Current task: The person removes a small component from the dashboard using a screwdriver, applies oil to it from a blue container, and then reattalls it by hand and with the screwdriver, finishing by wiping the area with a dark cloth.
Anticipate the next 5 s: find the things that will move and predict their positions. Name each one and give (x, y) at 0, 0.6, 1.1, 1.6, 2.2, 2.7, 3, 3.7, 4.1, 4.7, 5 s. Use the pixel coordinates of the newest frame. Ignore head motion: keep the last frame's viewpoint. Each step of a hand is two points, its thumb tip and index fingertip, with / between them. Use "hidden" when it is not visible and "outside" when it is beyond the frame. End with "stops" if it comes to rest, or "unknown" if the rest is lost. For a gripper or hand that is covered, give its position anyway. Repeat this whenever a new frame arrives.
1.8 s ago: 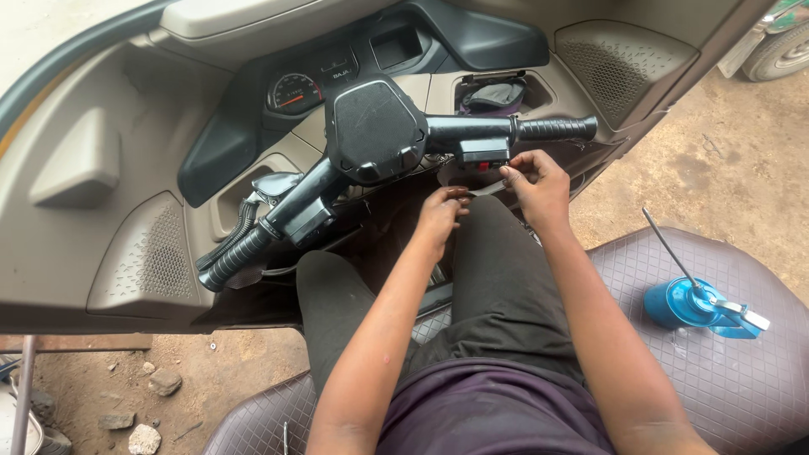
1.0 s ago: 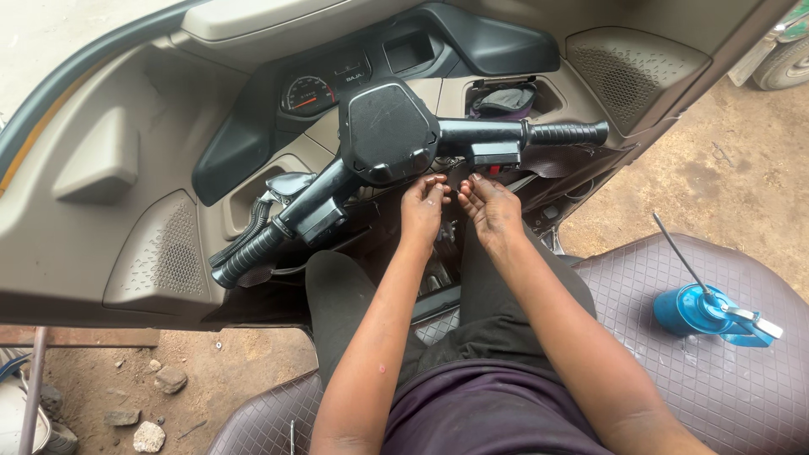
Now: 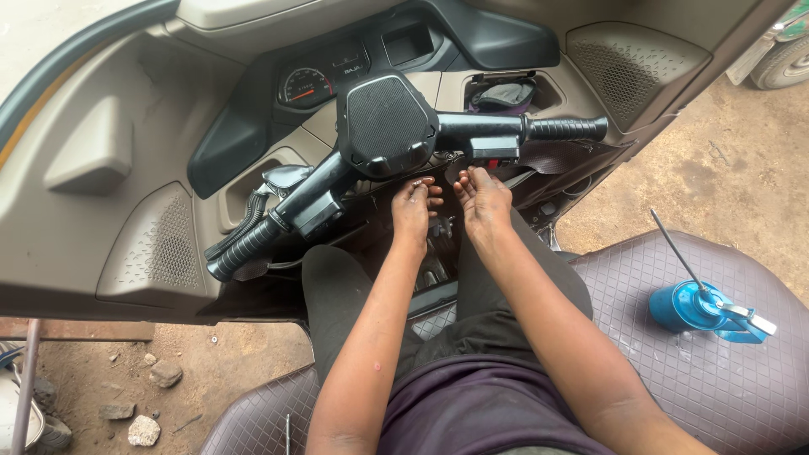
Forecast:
small metal screw: (420, 183) (414, 184) (414, 184) (417, 187) (417, 191) (414, 193) (412, 195) (414, 196) (415, 197) (412, 197) (407, 199)
left hand: (423, 186)/(434, 180) (415, 187)/(427, 181) (414, 187)/(426, 183) (420, 189)/(431, 185) (418, 194)/(430, 189) (415, 194)/(428, 190) (414, 196)/(426, 192) (415, 197)/(427, 193) (416, 198)/(429, 194) (415, 198)/(426, 193) (409, 200)/(421, 195)
right hand: (474, 167)/(475, 171) (476, 165)/(483, 166) (475, 165)/(481, 166) (482, 166)/(482, 167) (477, 167)/(477, 167) (481, 169)/(481, 170) (478, 167)/(478, 168) (477, 166)/(499, 166) (475, 166)/(467, 168) stops

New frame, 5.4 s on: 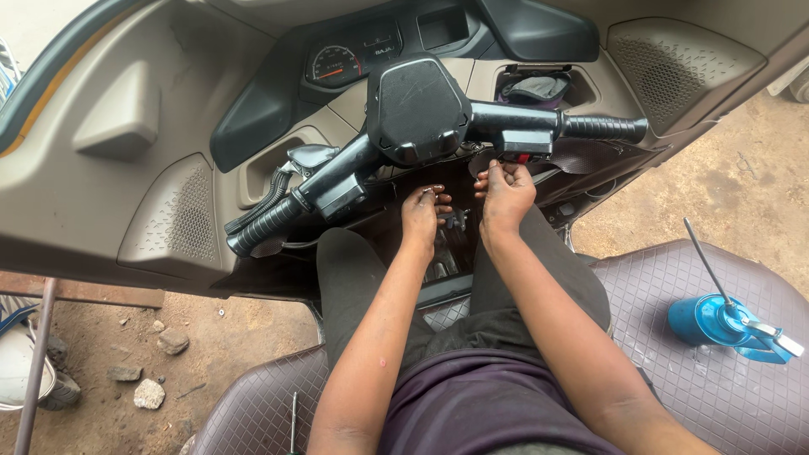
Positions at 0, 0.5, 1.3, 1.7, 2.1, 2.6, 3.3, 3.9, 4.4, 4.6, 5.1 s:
left hand: (430, 192)/(443, 189) (430, 194)/(442, 191) (429, 195)/(443, 192) (430, 196)/(442, 193) (432, 193)/(445, 190) (436, 189)/(451, 187) (433, 188)/(446, 185) (435, 184)/(450, 184) (441, 183)/(460, 185) (441, 184)/(460, 186) (446, 179)/(464, 183)
right hand: (494, 159)/(493, 164) (498, 159)/(498, 163) (500, 159)/(499, 166) (514, 161)/(507, 165) (504, 161)/(495, 160) (502, 160)/(496, 163) (497, 155)/(494, 162) (504, 155)/(493, 160) (507, 162)/(502, 165) (500, 158)/(497, 164) (499, 165)/(503, 167)

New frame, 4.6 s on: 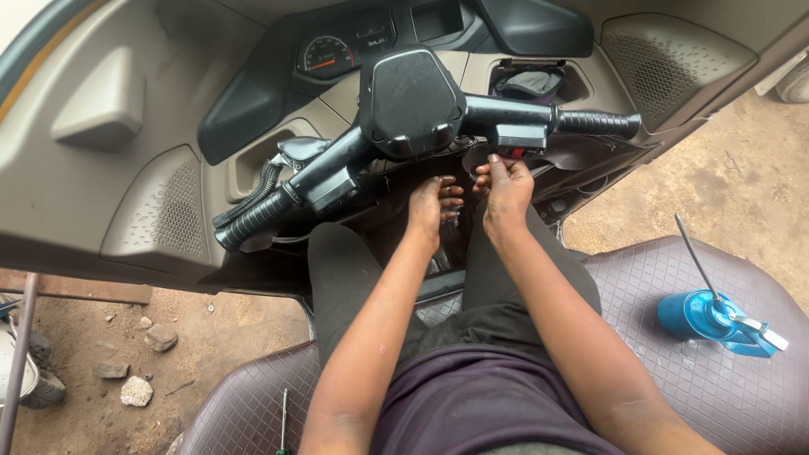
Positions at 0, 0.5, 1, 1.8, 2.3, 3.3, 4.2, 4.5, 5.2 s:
small metal screw: (492, 154) hidden hidden hidden hidden hidden hidden (471, 204) hidden
left hand: (436, 179)/(454, 180) (441, 173)/(459, 177) (435, 180)/(455, 182) (439, 179)/(456, 182) (444, 181)/(461, 184) (442, 189)/(460, 190) (470, 184)/(488, 191) (470, 191)/(482, 200) (472, 201)/(481, 196)
right hand: (495, 152)/(492, 158) (494, 160)/(498, 161) (496, 154)/(486, 160) (491, 150)/(480, 155) (493, 153)/(484, 159) (492, 154)/(485, 160) (482, 196)/(473, 202) (469, 214)/(467, 221) (718, 302)/(737, 315)

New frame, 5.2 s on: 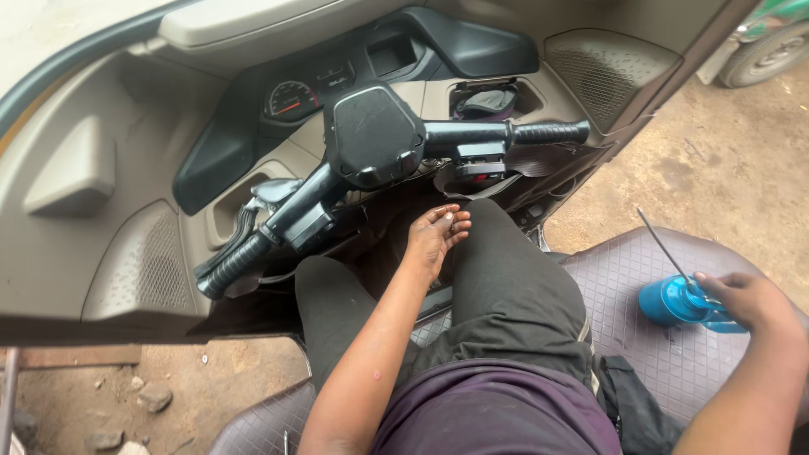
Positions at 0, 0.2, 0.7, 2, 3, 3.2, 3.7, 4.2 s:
blue oil can: (676, 301) (682, 301) (655, 276) (549, 223) (632, 253) (671, 280) (681, 294) (675, 290)
small metal screw: hidden hidden hidden (420, 213) (442, 207) (444, 206) (442, 208) hidden
small metal screw: hidden hidden hidden (423, 217) (445, 211) (447, 209) (445, 210) hidden
left hand: (448, 212)/(457, 207) (445, 210)/(451, 205) (434, 211)/(440, 206) (417, 210)/(428, 200) (437, 203)/(443, 191) (444, 201)/(443, 190) (437, 200)/(441, 190) (428, 198)/(425, 190)
right hand: (698, 281)/(719, 292) (755, 276)/(749, 294) (725, 251)/(719, 270) (601, 174)/(601, 177) (730, 233)/(721, 240) (766, 277)/(760, 284) (796, 296)/(785, 295) (733, 184)/(742, 176)

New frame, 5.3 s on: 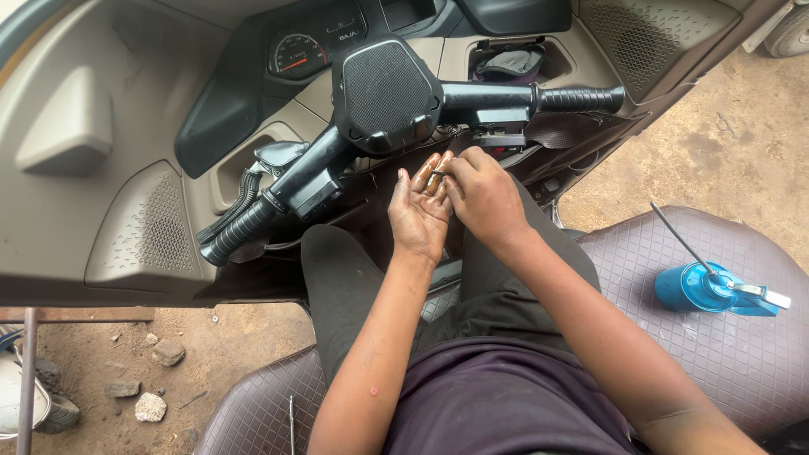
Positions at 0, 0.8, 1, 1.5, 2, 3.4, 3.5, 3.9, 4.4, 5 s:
small metal screw: (439, 173) (435, 180) (434, 181) (442, 173) (440, 177) (450, 183) (451, 188) (448, 183) (451, 179) (456, 180)
left hand: (398, 171)/(437, 156) (389, 175)/(447, 163) (372, 177)/(440, 157) (387, 178)/(441, 155) (376, 174)/(444, 150) (444, 184)/(450, 178) (438, 183)/(451, 179) (449, 192)/(455, 177) (443, 182)/(449, 172) (451, 180)/(458, 177)
right hand: (448, 181)/(449, 169) (444, 199)/(439, 184) (440, 191)/(442, 179) (450, 180)/(449, 171) (445, 180)/(451, 175) (458, 183)/(454, 177) (461, 180)/(459, 171) (460, 178)/(461, 169) (463, 180)/(460, 171) (463, 181)/(463, 179)

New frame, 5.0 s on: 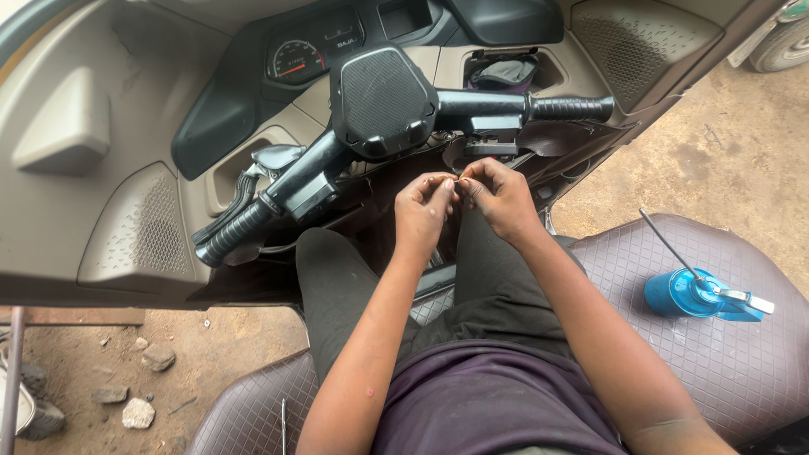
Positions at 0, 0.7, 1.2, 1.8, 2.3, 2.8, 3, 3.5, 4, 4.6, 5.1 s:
small metal screw: (456, 182) (427, 185) (434, 177) (459, 169) (464, 166) (444, 198) (446, 188) (451, 194) (452, 199) (487, 176) (526, 164)
black switch housing with red button: (493, 150) (493, 150) (493, 150) (493, 150) (493, 150) (493, 150) (493, 150) (493, 150) (493, 150) (493, 150) (510, 148)
left hand: (451, 182)/(458, 179) (430, 189)/(448, 180) (437, 182)/(444, 172) (389, 172)/(444, 157) (431, 200)/(422, 145) (403, 187)/(414, 151) (403, 180)/(413, 150) (444, 190)/(453, 181) (447, 199)/(457, 186) (446, 179)/(447, 164) (446, 164)/(455, 156)
right hand: (463, 183)/(464, 181) (457, 208)/(459, 190) (446, 190)/(449, 179) (467, 181)/(473, 171) (471, 176)/(472, 166) (455, 199)/(449, 197) (467, 189)/(459, 187) (460, 194)/(450, 196) (459, 200)/(451, 201) (490, 184)/(486, 187) (525, 171)/(519, 168)

